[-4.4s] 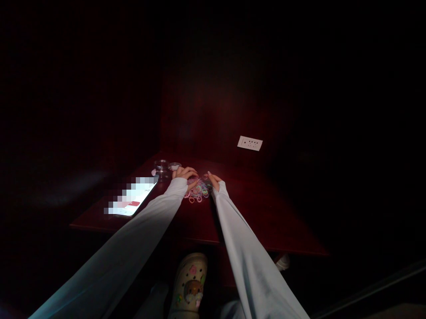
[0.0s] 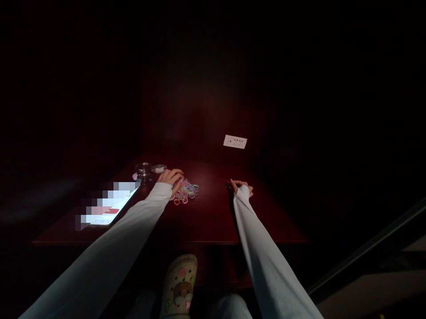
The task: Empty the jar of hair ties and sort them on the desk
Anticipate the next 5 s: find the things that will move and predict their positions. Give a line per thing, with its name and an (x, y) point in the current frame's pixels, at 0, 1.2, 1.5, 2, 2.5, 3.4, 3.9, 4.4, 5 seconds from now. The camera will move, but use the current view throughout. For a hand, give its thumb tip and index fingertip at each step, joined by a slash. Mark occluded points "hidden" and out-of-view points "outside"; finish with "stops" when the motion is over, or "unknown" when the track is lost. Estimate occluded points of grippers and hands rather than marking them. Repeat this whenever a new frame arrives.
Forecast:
right hand: (231, 178)/(231, 183) (227, 182)/(227, 186) (228, 183)/(229, 187) (228, 184)/(228, 188) (228, 183)/(229, 187) (229, 186)/(229, 184) unknown

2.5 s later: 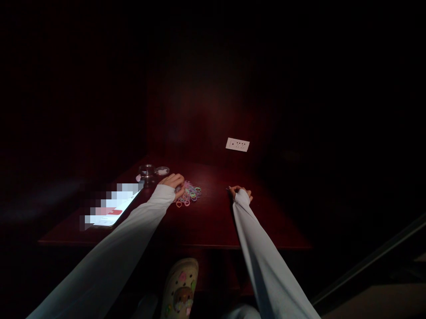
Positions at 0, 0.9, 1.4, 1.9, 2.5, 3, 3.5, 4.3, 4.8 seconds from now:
left hand: (182, 186)/(182, 187) (181, 186)/(180, 189) (182, 186)/(181, 189) (181, 185)/(180, 188) (180, 184)/(179, 186) (174, 176)/(175, 180) (179, 179)/(179, 182) (181, 181)/(182, 182) (184, 183)/(185, 184)

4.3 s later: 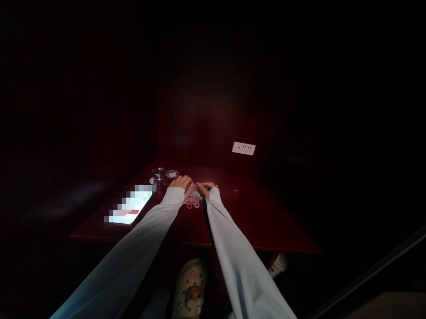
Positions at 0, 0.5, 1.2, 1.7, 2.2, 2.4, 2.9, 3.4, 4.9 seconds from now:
pink hair tie: (198, 184) (198, 183) (198, 186) (231, 185) (236, 191) (240, 190) (241, 189) hidden hidden
right hand: (197, 183)/(197, 186) (198, 180)/(198, 184) (198, 184)/(199, 188) (233, 184)/(232, 188) (238, 188)/(239, 192) (241, 185)/(238, 191) (245, 185)/(239, 190) (237, 186)/(235, 188) (199, 182)/(198, 186)

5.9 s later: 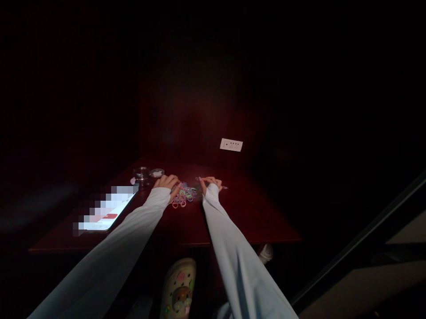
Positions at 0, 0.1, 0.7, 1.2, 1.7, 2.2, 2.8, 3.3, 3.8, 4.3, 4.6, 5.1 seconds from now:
pink hair tie: (198, 178) (212, 178) (225, 184) (224, 187) (223, 185) hidden hidden hidden hidden hidden hidden hidden
pink hair tie: hidden hidden hidden hidden hidden hidden (182, 184) (183, 182) (194, 178) (229, 182) (224, 184) (224, 185)
right hand: (201, 177)/(199, 181) (214, 178)/(213, 181) (226, 182)/(227, 186) (225, 185)/(225, 186) (224, 185)/(224, 185) (189, 184)/(188, 185) (180, 185)/(181, 187) (184, 181)/(184, 184) (197, 175)/(195, 179) (230, 181)/(230, 184) (224, 182)/(224, 186) (226, 181)/(225, 184)

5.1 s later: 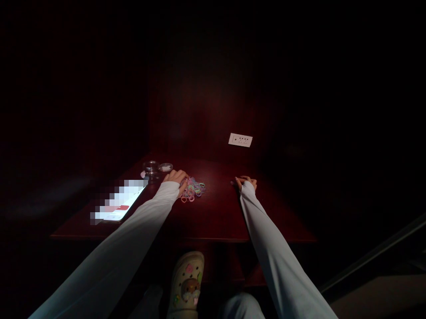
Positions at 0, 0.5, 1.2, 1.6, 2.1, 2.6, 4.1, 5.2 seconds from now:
pink hair tie: hidden hidden hidden (188, 178) (192, 178) (222, 174) (235, 183) hidden
right hand: (236, 177)/(234, 180) (222, 176)/(221, 178) (189, 179)/(189, 181) (190, 179)/(190, 181) (194, 178)/(193, 179) (224, 173)/(222, 175) (242, 184)/(236, 183) (191, 179)/(190, 179)

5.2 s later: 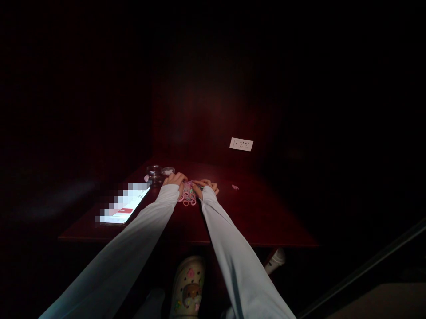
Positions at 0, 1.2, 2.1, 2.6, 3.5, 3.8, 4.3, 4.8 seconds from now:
pink hair tie: (190, 183) (196, 182) (239, 184) (238, 185) (240, 187) (236, 187) (236, 187) hidden
right hand: (193, 183)/(192, 183) (197, 182)/(197, 183) (242, 182)/(241, 185) (239, 183)/(238, 186) (248, 184)/(241, 191) (244, 185)/(241, 191) (242, 187)/(240, 192) (230, 180)/(225, 186)

